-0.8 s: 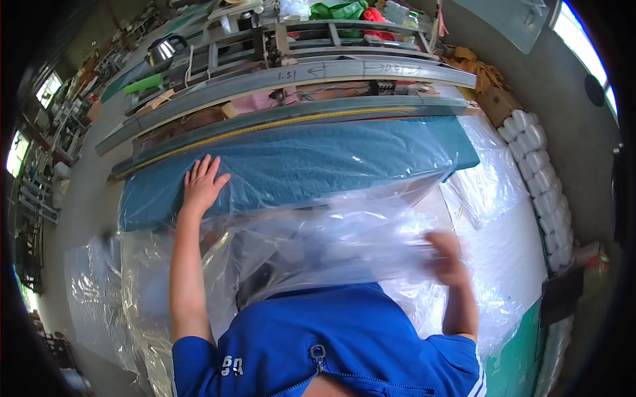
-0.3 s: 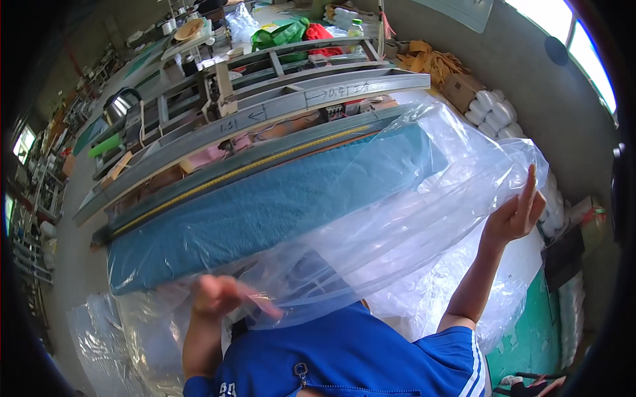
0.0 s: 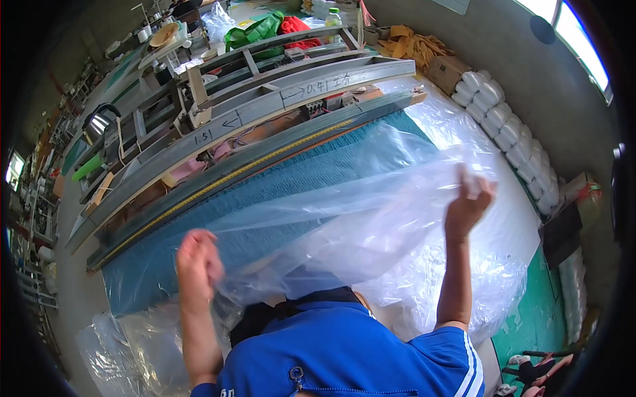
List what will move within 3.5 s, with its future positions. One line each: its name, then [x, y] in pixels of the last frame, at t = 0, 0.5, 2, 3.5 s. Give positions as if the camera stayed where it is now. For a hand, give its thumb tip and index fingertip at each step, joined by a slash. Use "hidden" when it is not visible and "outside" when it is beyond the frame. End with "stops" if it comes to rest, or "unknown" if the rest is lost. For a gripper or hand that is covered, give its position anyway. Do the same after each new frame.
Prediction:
large clear plastic sheet: [338, 228] [307, 230] [324, 221] [299, 222]
left hand: [211, 247]/[217, 249] [195, 226]/[192, 228] [228, 215]/[223, 218] [256, 279]/[256, 273]
right hand: [461, 190]/[456, 168] [377, 151]/[375, 136] [399, 149]/[400, 146] [390, 121]/[389, 114]

